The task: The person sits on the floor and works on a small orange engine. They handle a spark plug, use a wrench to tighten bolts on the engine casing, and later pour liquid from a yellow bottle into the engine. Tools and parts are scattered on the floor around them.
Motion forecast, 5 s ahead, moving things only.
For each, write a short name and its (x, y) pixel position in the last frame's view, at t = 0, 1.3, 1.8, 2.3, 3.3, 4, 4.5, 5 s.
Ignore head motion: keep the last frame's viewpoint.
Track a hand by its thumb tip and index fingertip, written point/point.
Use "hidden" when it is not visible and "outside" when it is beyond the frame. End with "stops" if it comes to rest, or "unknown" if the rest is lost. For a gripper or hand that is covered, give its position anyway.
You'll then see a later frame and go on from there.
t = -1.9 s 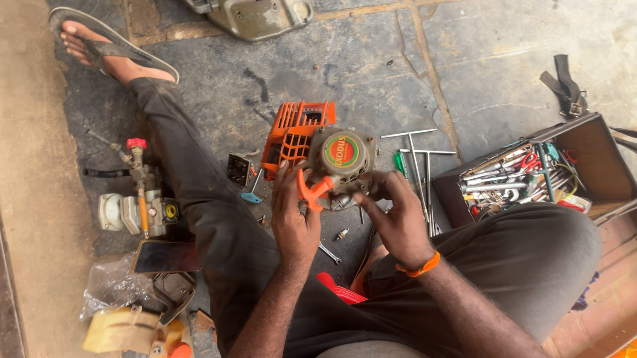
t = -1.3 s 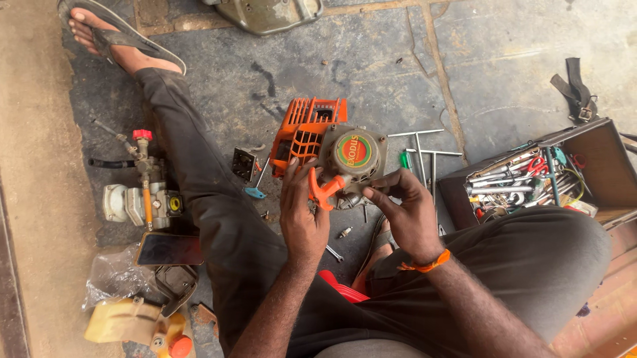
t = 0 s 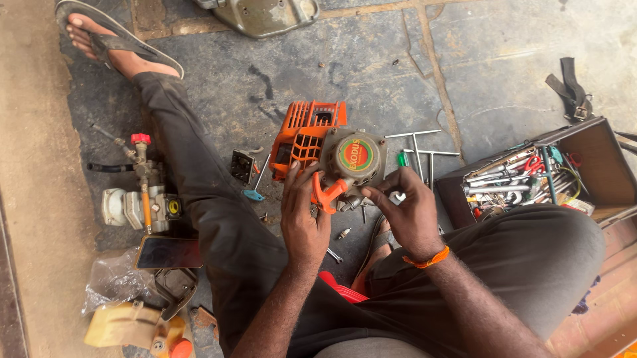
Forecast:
small orange engine with recoil starter: (333, 156) (328, 155) (326, 154) (326, 154) (326, 154) (326, 154) (328, 149) (346, 147)
small metal hex key: (363, 215) (363, 215) hidden hidden hidden (429, 89) (431, 95) (401, 135)
left hand: (331, 193)/(318, 174) (329, 192)/(309, 168) (286, 237)/(278, 222) (191, 278)/(171, 259) (200, 270)/(187, 255) (401, 183)/(361, 137) (372, 179)/(341, 128) (369, 181)/(337, 132)
right hand: (365, 195)/(383, 189) (404, 163)/(405, 163) (361, 211)/(368, 210) (358, 204)/(370, 203) (388, 151)/(388, 151) (425, 95)/(416, 82) (427, 108)/(417, 90) (401, 141)/(391, 132)

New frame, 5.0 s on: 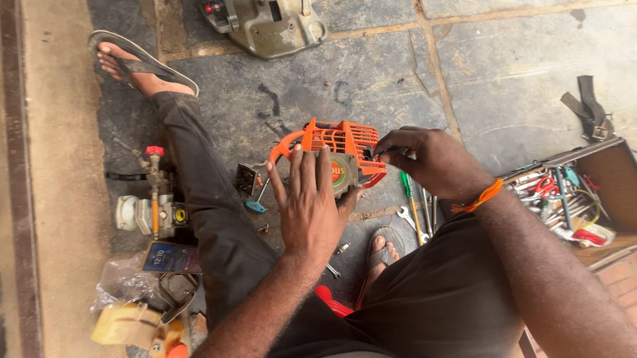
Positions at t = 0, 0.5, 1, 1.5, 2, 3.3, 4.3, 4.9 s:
small metal hex key: (379, 154) (362, 162) (358, 167) (358, 167) (357, 168) (366, 198) (356, 170) (351, 169)
left hand: (357, 197)/(325, 149) (351, 192)/(342, 144) (353, 184)/(344, 149) stops
right hand: (387, 159)/(378, 150) (380, 161)/(372, 156) (379, 166)/(370, 161) (374, 167)/(368, 163) (376, 173)/(369, 164) (372, 187)/(368, 176) (373, 173)/(369, 169) (373, 168)/(362, 162)

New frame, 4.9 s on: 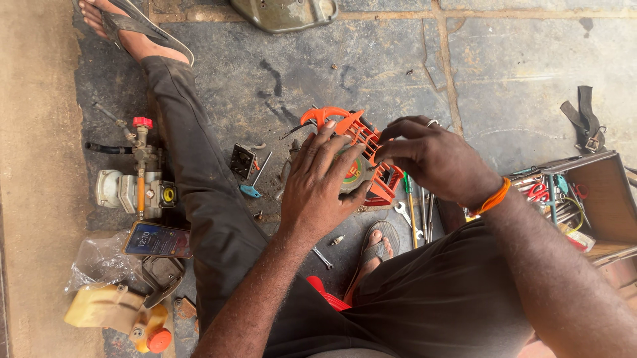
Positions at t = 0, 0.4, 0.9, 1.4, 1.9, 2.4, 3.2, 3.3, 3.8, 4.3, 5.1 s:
small metal hex key: (377, 166) (377, 173) (374, 193) (386, 163) (378, 165) (378, 168) (374, 170) (372, 175) (367, 194) (390, 158) (382, 157)
right hand: (389, 165)/(378, 157) (385, 179)/(374, 153) (379, 174)/(378, 169) (395, 165)/(389, 156) (385, 169)/(382, 160) (398, 168)/(382, 157) (388, 181)/(374, 164) (383, 179)/(374, 157) (381, 191)/(373, 175) (406, 147)/(401, 132) (394, 152)/(394, 144)

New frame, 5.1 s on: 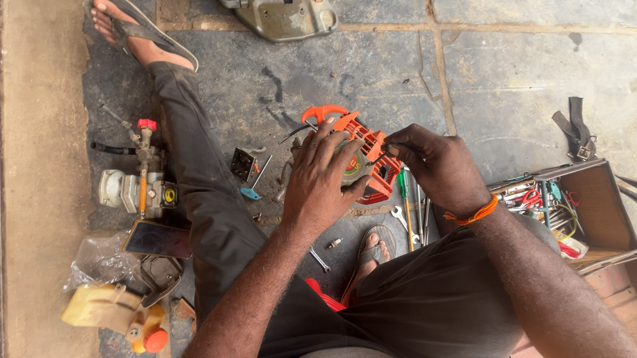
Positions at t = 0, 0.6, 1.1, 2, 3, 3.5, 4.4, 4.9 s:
left hand: (366, 180)/(356, 142) (367, 173)/(355, 141) (372, 165)/(364, 155) (357, 167)/(348, 155) (374, 171)/(363, 160) (367, 174)/(362, 161) stops
right hand: (390, 153)/(390, 145) (393, 154)/(384, 138) (384, 150)/(388, 150) (374, 152)/(369, 129) (385, 160)/(398, 158) (391, 161)/(392, 146) (382, 155)/(396, 157) (388, 163)/(405, 161)

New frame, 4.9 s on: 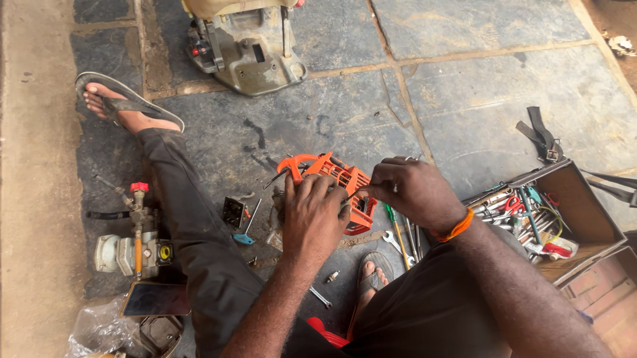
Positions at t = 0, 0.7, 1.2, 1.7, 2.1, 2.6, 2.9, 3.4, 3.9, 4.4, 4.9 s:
small metal hex key: (353, 195) (351, 197) (355, 197) (354, 196) (352, 193) (365, 162) (388, 157) (395, 179) (391, 170) (382, 168) (369, 180)
left hand: (348, 208)/(340, 197) (347, 210)/(339, 180) (347, 208)/(338, 180) (348, 209)/(341, 188) (345, 205)/(340, 186) (345, 193)/(336, 175) (343, 183)/(341, 169) (358, 194)/(346, 178) (337, 189)/(341, 177) (348, 195)/(347, 185) (346, 203)/(344, 189)
right hand: (363, 194)/(379, 190) (358, 194)/(368, 194) (355, 180)/(372, 186) (363, 195)/(363, 179) (356, 189)/(360, 174) (356, 171)/(361, 164) (394, 132)/(386, 125) (398, 154)/(406, 138) (394, 173)/(395, 168) (385, 170)/(379, 163) (375, 180)/(373, 174)

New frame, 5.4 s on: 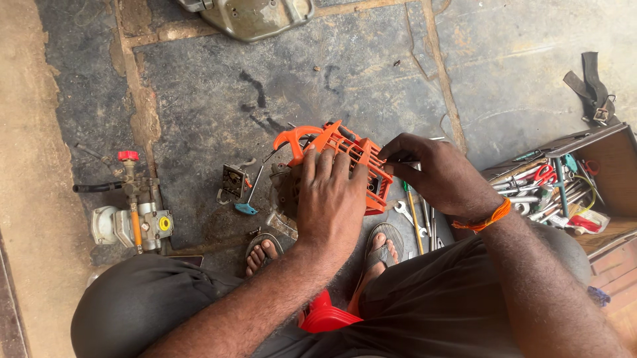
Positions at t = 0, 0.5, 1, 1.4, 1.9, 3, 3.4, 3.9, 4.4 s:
small metal hex key: (383, 164) (380, 168) (380, 168) (380, 167) (380, 168) (366, 175) (364, 173) (364, 176) (363, 195)
left hand: (353, 184)/(352, 172) (354, 183)/(352, 163) (354, 183)/(351, 165) (351, 177)/(348, 167) (352, 182)/(345, 170) (352, 212)/(351, 152) (344, 221)/(339, 153) (344, 219)/(340, 154) (345, 215)/(339, 151)
right hand: (390, 169)/(385, 157) (391, 172)/(382, 163) (391, 171)/(383, 163) (392, 171)/(385, 162) (391, 171)/(386, 162) (377, 178)/(371, 170) (373, 178)/(367, 171) (372, 181)/(366, 170) (365, 190)/(359, 170)

